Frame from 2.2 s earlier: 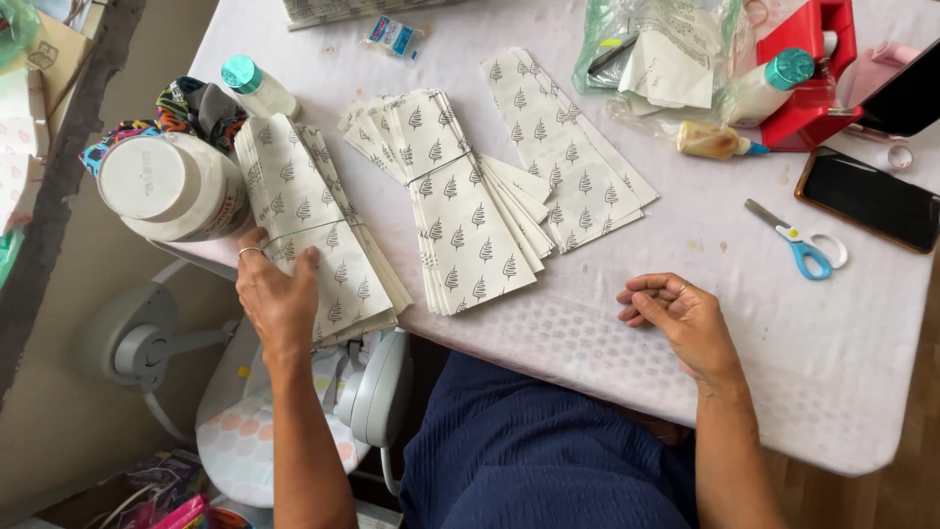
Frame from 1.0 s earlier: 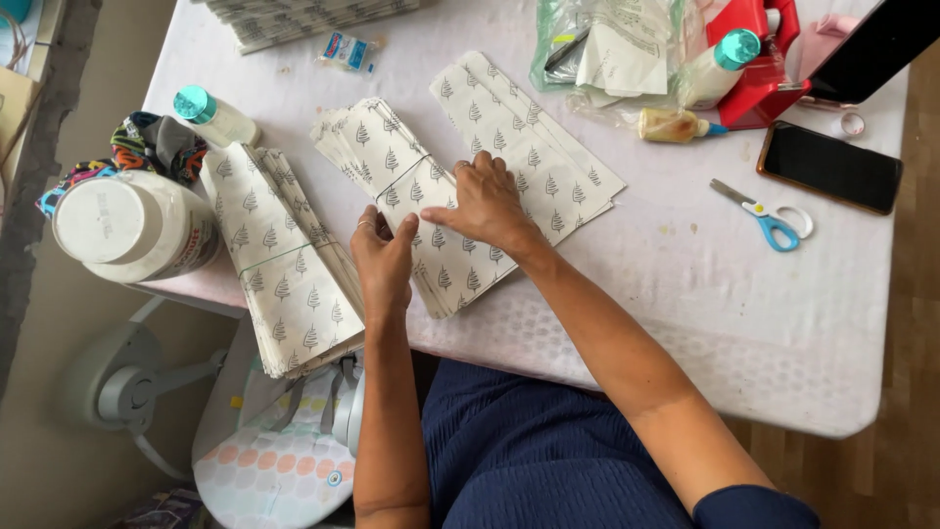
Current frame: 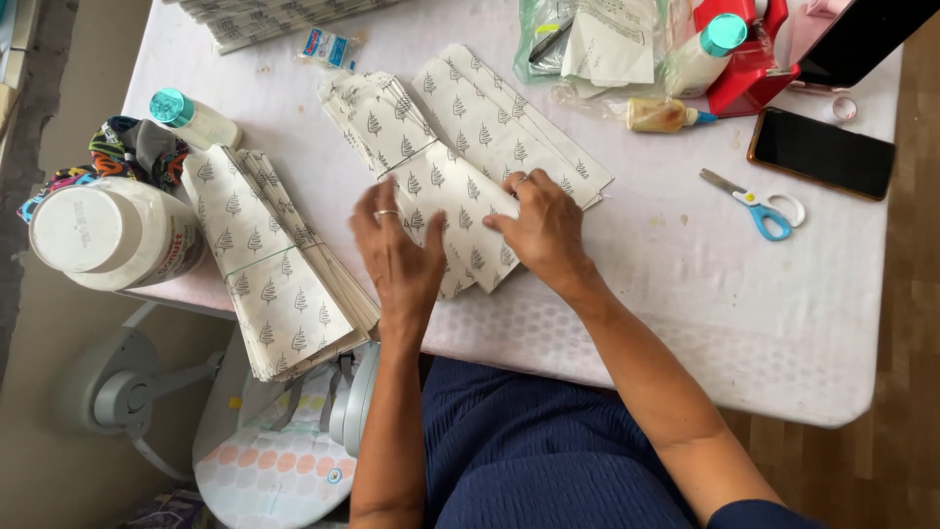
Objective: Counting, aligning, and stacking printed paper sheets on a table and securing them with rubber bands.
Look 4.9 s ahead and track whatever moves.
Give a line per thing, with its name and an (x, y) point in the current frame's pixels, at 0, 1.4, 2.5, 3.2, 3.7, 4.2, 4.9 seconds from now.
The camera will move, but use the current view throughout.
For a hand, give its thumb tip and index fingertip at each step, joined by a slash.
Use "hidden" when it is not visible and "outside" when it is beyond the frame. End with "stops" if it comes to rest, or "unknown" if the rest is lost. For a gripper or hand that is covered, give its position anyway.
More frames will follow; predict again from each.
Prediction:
left hand: (444, 220)/(391, 180) (477, 259)/(470, 242) (302, 363)/(267, 344) (277, 355)/(282, 341) (265, 345)/(261, 350) (297, 345)/(282, 345) (308, 347)/(284, 333)
right hand: (489, 224)/(505, 199) (493, 193)/(488, 207) (314, 313)/(332, 314) (326, 315)/(332, 308) (320, 336)/(338, 321) (305, 312)/(314, 318) (327, 311)/(330, 312)

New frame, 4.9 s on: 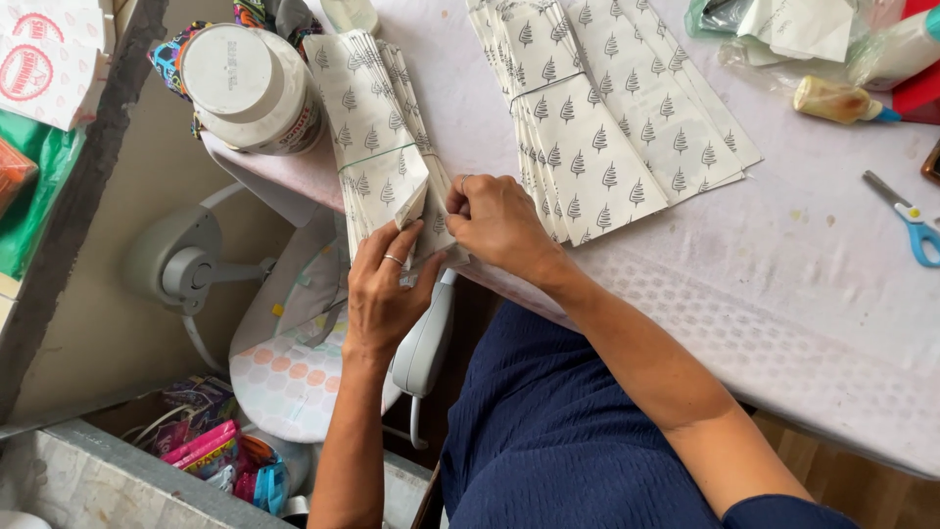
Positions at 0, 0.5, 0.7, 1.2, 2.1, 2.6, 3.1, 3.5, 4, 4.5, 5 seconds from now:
left hand: (432, 247)/(418, 224) (394, 232)/(400, 216) (418, 243)/(419, 228) (396, 237)/(407, 226) (397, 231)/(400, 220) (399, 232)/(403, 222) (424, 242)/(414, 227) (400, 237)/(414, 232) (384, 232)/(399, 219) (397, 231)/(400, 221) (403, 240)/(411, 227)
right hand: (450, 218)/(453, 220) (446, 233)/(455, 225) (440, 224)/(443, 222) (440, 240)/(451, 229) (443, 226)/(455, 227) (434, 233)/(450, 224) (425, 220)/(433, 225) (436, 237)/(452, 234) (436, 233)/(456, 231) (429, 208)/(435, 219) (440, 229)/(453, 212)

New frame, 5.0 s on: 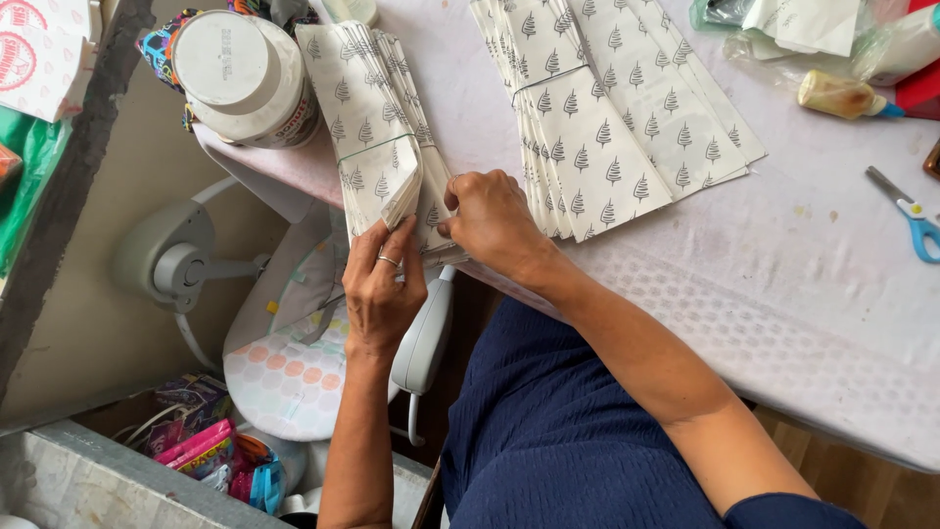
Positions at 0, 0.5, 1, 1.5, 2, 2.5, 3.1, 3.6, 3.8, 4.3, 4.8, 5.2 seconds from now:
left hand: (404, 236)/(413, 222) (399, 229)/(403, 215) (428, 240)/(417, 221) (399, 229)/(412, 216) (418, 228)/(415, 214) (409, 230)/(419, 216) (398, 227)/(408, 211) (428, 238)/(418, 219) (401, 226)/(406, 209) (433, 236)/(422, 217) (395, 229)/(406, 206) (400, 237)/(428, 225)
right hand: (441, 224)/(454, 207) (431, 230)/(445, 212) (428, 215)/(440, 209) (440, 233)/(448, 199) (431, 203)/(434, 208) (438, 223)/(447, 201) (424, 239)/(444, 203) (427, 207)/(435, 206) (428, 218)/(438, 201) (437, 207)/(446, 204) (423, 237)/(441, 202) (429, 209)/(442, 204)

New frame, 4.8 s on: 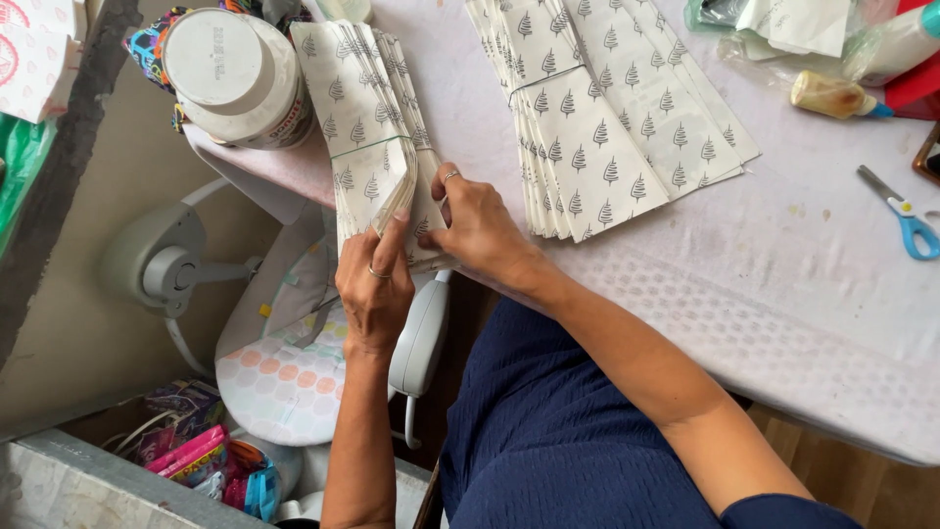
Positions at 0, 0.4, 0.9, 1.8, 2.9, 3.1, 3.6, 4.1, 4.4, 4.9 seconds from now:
left hand: (392, 233)/(404, 210) (396, 242)/(425, 229) (389, 238)/(406, 220) (370, 235)/(370, 226) (411, 242)/(394, 227) (377, 234)/(381, 220) (397, 243)/(417, 230) (382, 239)/(404, 238) (418, 249)/(407, 226) (396, 238)/(396, 227)
right hand: (420, 240)/(438, 206) (426, 212)/(439, 208) (427, 248)/(442, 215) (415, 200)/(410, 210) (412, 194)/(409, 211) (410, 225)/(428, 205) (409, 205)/(421, 213) (412, 235)/(429, 203) (420, 218)/(430, 211) (417, 196)/(424, 205)

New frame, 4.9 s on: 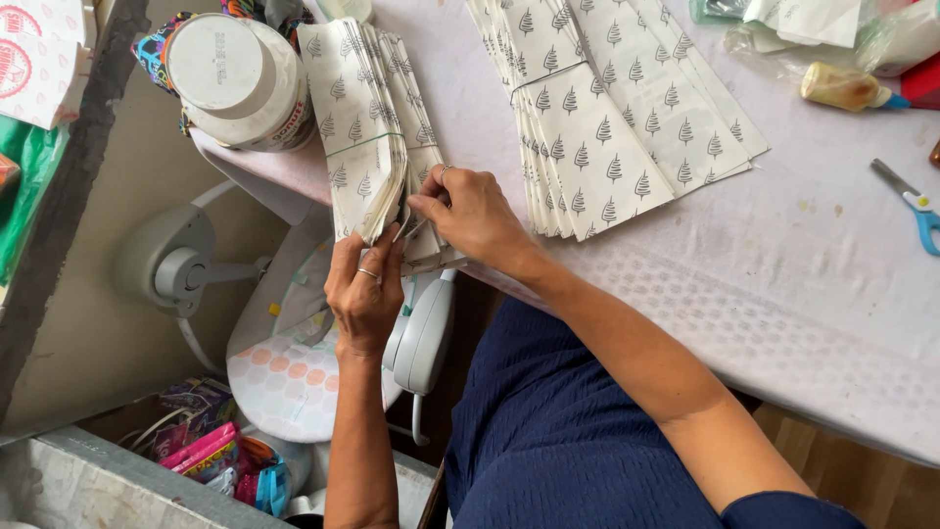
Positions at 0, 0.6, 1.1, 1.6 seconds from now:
left hand: (395, 237)/(394, 226) (386, 240)/(402, 229) (412, 247)/(396, 225) (374, 237)/(380, 228)
right hand: (415, 196)/(422, 204) (417, 225)/(429, 196) (411, 199)/(409, 212) (412, 236)/(419, 219)

